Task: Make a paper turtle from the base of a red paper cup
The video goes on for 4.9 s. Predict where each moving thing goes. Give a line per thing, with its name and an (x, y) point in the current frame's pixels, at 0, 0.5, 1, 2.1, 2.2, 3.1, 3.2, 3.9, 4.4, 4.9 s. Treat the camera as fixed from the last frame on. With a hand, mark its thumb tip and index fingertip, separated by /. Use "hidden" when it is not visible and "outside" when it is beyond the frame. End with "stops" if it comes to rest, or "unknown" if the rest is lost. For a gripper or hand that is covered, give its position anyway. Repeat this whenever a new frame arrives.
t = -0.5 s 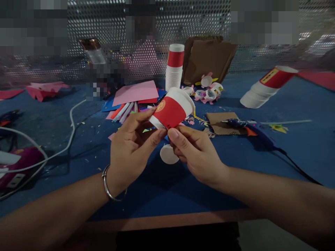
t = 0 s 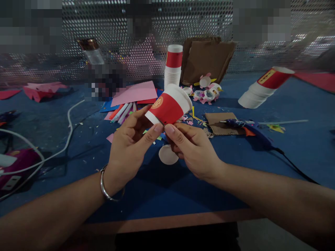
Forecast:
red and white paper cup: (168, 107) (171, 111) (160, 103) (168, 108) (169, 108) (170, 110) (170, 111) (171, 109) (171, 110) (170, 106)
left hand: (164, 123)/(154, 106) (173, 133)/(161, 115) (156, 118)/(145, 107) (159, 122)/(153, 111) (156, 119)/(154, 113) (168, 133)/(158, 110) (170, 135)/(158, 111) (165, 127)/(159, 106) (172, 137)/(160, 112) (161, 123)/(156, 107)

